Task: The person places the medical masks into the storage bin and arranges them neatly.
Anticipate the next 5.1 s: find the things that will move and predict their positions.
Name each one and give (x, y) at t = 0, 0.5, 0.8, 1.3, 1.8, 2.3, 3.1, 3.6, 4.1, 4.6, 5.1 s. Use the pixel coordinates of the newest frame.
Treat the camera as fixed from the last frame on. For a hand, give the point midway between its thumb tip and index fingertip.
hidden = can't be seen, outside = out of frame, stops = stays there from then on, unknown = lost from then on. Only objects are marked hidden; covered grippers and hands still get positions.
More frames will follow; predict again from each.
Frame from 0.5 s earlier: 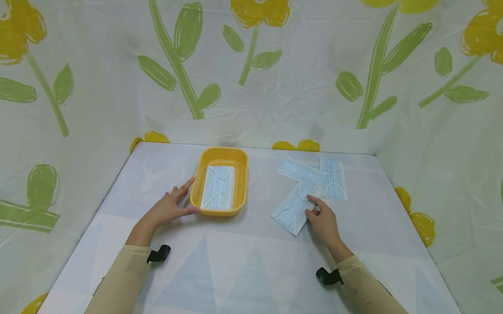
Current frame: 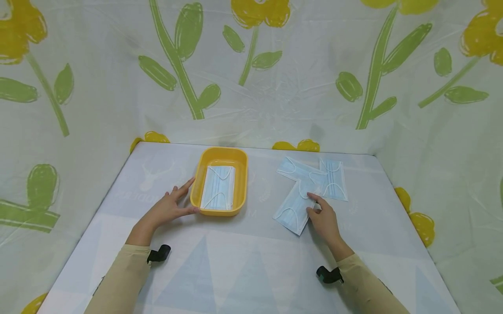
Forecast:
light blue medical mask: (298, 206) (297, 204) (296, 203) (292, 201) (287, 199) (281, 197) (275, 190) (272, 186) (269, 184) (266, 181) (265, 178)
right hand: (307, 202) (306, 199) (304, 198) (299, 196) (294, 192) (288, 189) (282, 183) (279, 179) (276, 176) (273, 172) (268, 169)

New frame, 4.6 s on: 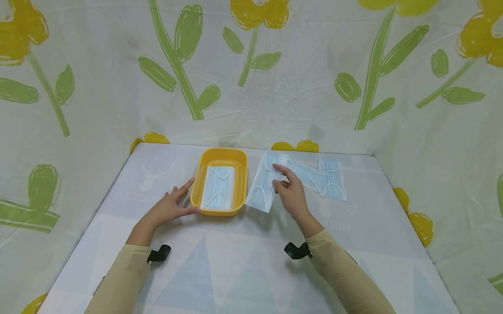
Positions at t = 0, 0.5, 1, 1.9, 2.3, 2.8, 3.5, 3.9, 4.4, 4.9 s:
light blue medical mask: (266, 181) (264, 179) (265, 177) (251, 176) (246, 176) (234, 175) (220, 178) (217, 180) (213, 183) (212, 184)
right hand: (272, 172) (267, 169) (268, 168) (256, 167) (249, 166) (237, 166) (221, 168) (217, 171) (214, 174) (213, 174)

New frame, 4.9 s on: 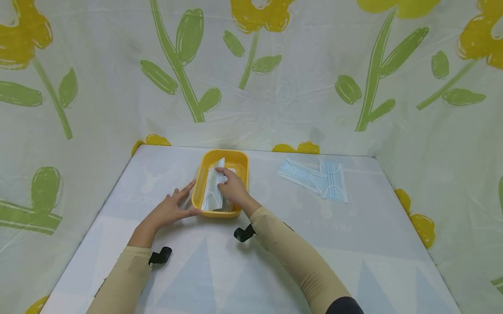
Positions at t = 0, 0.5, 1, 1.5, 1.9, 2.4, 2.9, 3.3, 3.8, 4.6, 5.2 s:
right hand: (214, 176) (218, 177) (223, 178) (224, 177) (225, 178) (232, 177) (239, 176) (245, 175) (254, 172) (267, 173) (280, 173)

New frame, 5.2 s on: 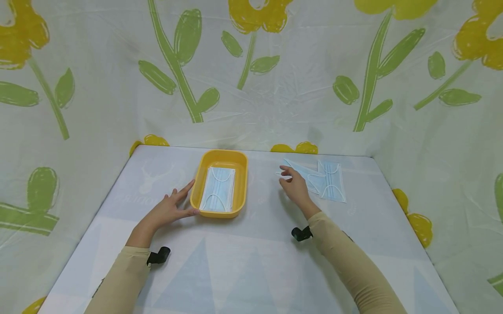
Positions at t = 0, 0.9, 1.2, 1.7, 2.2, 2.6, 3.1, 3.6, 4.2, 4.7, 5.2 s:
light blue medical mask: (303, 176) (303, 176) (303, 176) (303, 176) (303, 176) (303, 176) (301, 176) (298, 181) (292, 185) stops
right hand: (278, 173) (293, 172) (297, 172) (306, 172) (310, 172) (311, 172) (312, 172) (311, 175) (299, 179) (297, 184) (298, 185)

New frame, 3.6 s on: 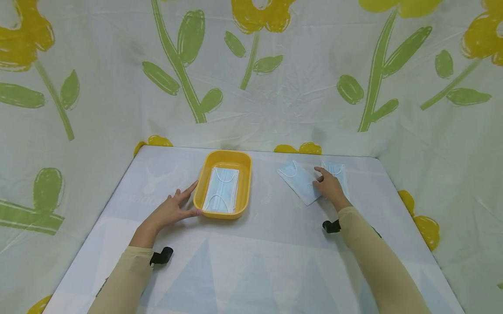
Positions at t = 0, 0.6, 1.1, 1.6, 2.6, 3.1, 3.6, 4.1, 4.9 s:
light blue medical mask: (301, 181) (296, 186) (295, 187) (296, 187) (296, 185) (294, 184) (293, 183) (290, 183) (285, 182)
right hand: (315, 176) (302, 180) (300, 184) (301, 185) (301, 184) (301, 182) (298, 181) (296, 181) (291, 181)

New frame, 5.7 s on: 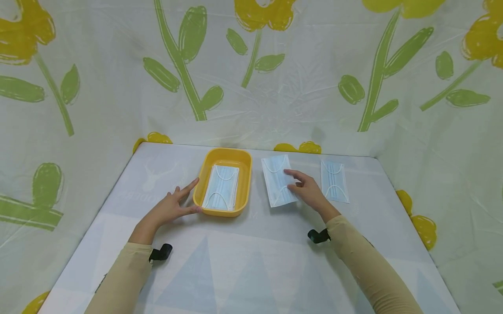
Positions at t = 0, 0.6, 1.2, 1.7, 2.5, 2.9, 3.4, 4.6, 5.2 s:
light blue medical mask: (278, 180) (269, 178) (259, 177) (250, 177) (234, 177) (232, 177) (222, 178) (217, 182) (218, 184)
right hand: (284, 178) (274, 176) (264, 175) (254, 174) (238, 173) (230, 174) (222, 174) (215, 182) (220, 184)

